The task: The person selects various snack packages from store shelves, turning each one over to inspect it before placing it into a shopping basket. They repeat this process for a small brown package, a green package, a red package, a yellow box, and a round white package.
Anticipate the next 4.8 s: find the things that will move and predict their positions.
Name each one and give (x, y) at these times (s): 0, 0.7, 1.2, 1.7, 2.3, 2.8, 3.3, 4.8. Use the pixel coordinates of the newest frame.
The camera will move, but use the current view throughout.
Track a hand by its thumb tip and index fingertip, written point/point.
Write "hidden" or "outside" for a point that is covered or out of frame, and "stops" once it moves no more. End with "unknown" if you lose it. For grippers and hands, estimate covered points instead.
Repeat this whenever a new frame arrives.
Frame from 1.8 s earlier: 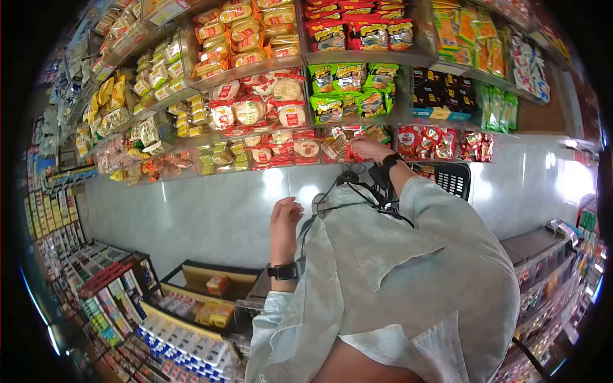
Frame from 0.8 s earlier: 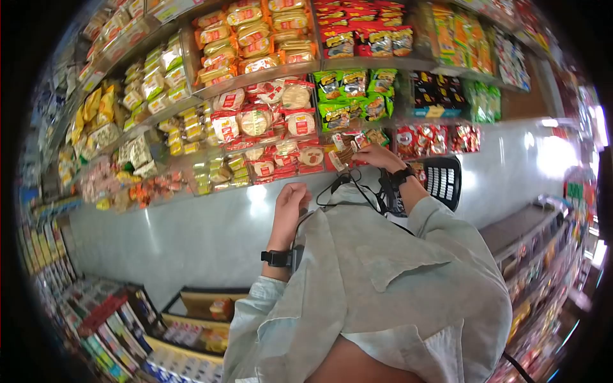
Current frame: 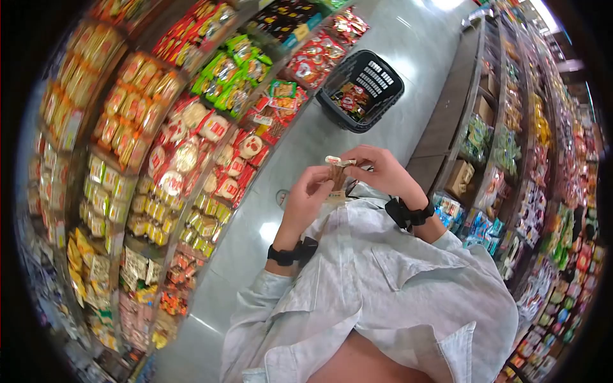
small brown snack package: (336, 176) (440, 138) (450, 89) (436, 54) hidden hidden hidden hidden
left hand: (331, 183)/(330, 171) (437, 145)/(431, 134) (444, 90)/(443, 86) (430, 53)/(431, 51) (430, 49)/(425, 45) (419, 75)/(415, 74) (364, 149)/(361, 148) (266, 117)/(267, 117)
right hand: (348, 169)/(344, 161) (449, 133)/(448, 129) (457, 96)/(458, 92) (445, 64)/(448, 62) (443, 44)/(441, 42) (427, 57)/(423, 55) (386, 100)/(380, 98) (299, 53)/(297, 51)

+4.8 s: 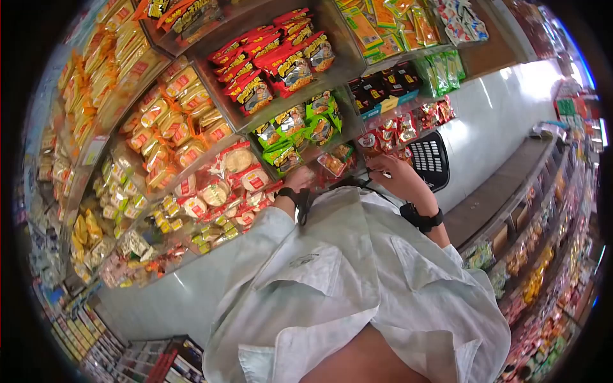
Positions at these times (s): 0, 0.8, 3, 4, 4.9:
small brown snack package: hidden (307, 166) (406, 275) (489, 222) hidden
left hand: (309, 170)/(310, 169) (312, 171)/(313, 170) outside (449, 213)/(446, 209) (437, 218)/(436, 213)
right hand: (372, 175)/(372, 165) (372, 224)/(372, 213) (392, 258)/(394, 248) (469, 211)/(467, 206) (459, 206)/(456, 200)

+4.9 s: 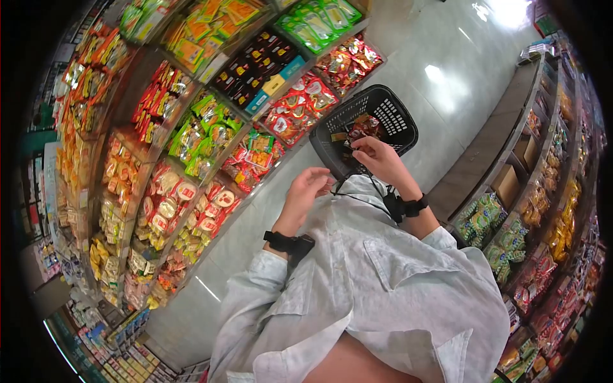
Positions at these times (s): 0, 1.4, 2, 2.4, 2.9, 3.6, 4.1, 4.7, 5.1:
green snack package: (260, 146) (260, 146) (257, 160) (239, 162) (223, 193) (284, 232) (339, 243) (324, 260) (324, 254)
left hand: (324, 177)/(327, 171) (204, 215)/(208, 211) (206, 214)/(212, 211) (207, 223)/(212, 219) (222, 227)/(228, 218) (281, 239)/(281, 225) (328, 244)/(337, 241) (312, 256)/(321, 255) (312, 248)/(322, 245)
right hand: (356, 154)/(355, 148) (252, 148)/(258, 150) (258, 154)/(267, 154) (242, 162)/(256, 158) (235, 200)/(236, 197) (297, 228)/(295, 223) (355, 243)/(355, 241) (336, 250)/(337, 247) (332, 260)/(340, 254)

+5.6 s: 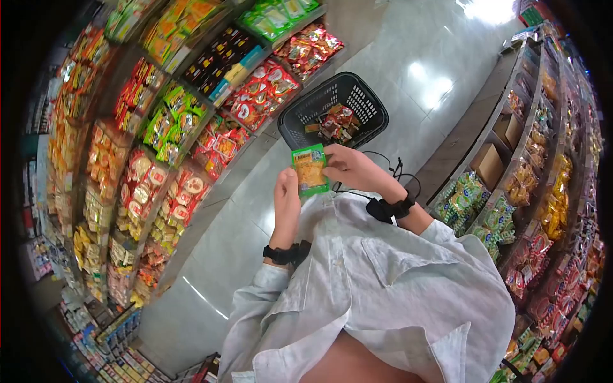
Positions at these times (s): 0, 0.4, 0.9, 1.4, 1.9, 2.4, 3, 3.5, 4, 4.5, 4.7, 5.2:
green snack package: (310, 169) (354, 116) (334, 126) (334, 126) hidden hidden hidden hidden hidden hidden hidden hidden
red snack package with white logo: hidden hidden hidden hidden (235, 116) (235, 116) (246, 113) (223, 113) (189, 214) (230, 240) (274, 246) (346, 263)
left hand: (290, 170)/(298, 166) (340, 130)/(327, 117) (351, 132)/(357, 133) (294, 175)/(300, 171) (215, 232)/(220, 227) (202, 225)/(206, 221) (179, 166)/(185, 163) (189, 155)/(193, 151) (194, 217)/(194, 201) (231, 241)/(234, 228) (272, 249)/(275, 236) (352, 264)/(351, 256)
right hand: (327, 173)/(323, 157) (378, 123)/(372, 108) (371, 129)/(363, 124) (312, 167)/(306, 162) (233, 208)/(232, 203) (242, 114)/(242, 115) (247, 109)/(255, 112) (227, 106)/(233, 107) (190, 220)/(184, 209) (243, 253)/(235, 244) (289, 251)/(285, 249) (365, 267)/(369, 265)

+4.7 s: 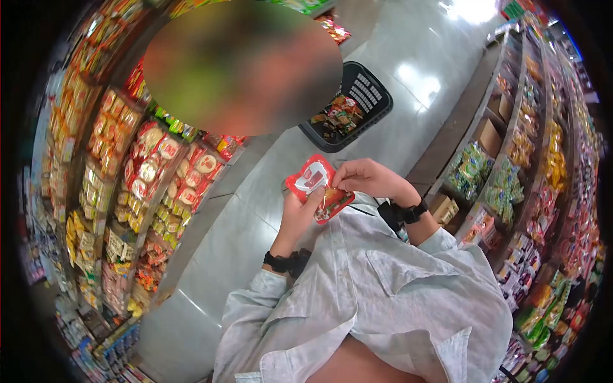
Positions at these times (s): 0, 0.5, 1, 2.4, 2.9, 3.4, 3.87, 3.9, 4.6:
red snack package with white logo: (320, 188) (393, 204) (395, 178) (340, 109) (340, 109) (340, 109) (340, 109) (340, 109) hidden
red snack package with clear window: hidden hidden hidden hidden (272, 66) (281, 74) (283, 69) (283, 69) (321, 83)
left hand: (320, 188)/(320, 177) (401, 201)/(397, 197) (397, 185)/(394, 179) (327, 107)/(330, 109) (274, 76)/(277, 77) (270, 70)/(273, 72) (274, 67)/(279, 68) (275, 68)/(280, 69) (326, 99)/(322, 95)
right hand: (340, 187)/(335, 185) (413, 204)/(417, 202) (414, 180)/(417, 180) (361, 83)/(357, 83) (360, 59)/(358, 61) (341, 51)/(341, 54) (339, 44)/(338, 47) (339, 44)/(337, 47) (343, 82)/(342, 79)

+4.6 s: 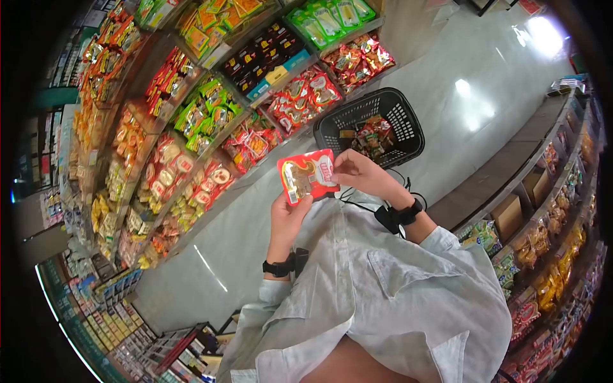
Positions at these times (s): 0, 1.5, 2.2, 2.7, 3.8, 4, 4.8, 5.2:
red snack package with clear window: (308, 176) (296, 208) (417, 130) (393, 140) hidden hidden hidden hidden
left hand: (308, 197)/(308, 187) (289, 220)/(300, 221) (394, 179)/(397, 174) (387, 200)/(386, 195) (249, 252)/(252, 247) (235, 244)/(236, 239) (189, 177)/(188, 173) (180, 168)/(177, 160)
right hand: (334, 178)/(336, 169) (312, 220)/(318, 206) (427, 151)/(424, 137) (393, 180)/(389, 173) (238, 232)/(237, 225) (223, 225)/(222, 221) (191, 170)/(192, 166) (177, 170)/(179, 164)

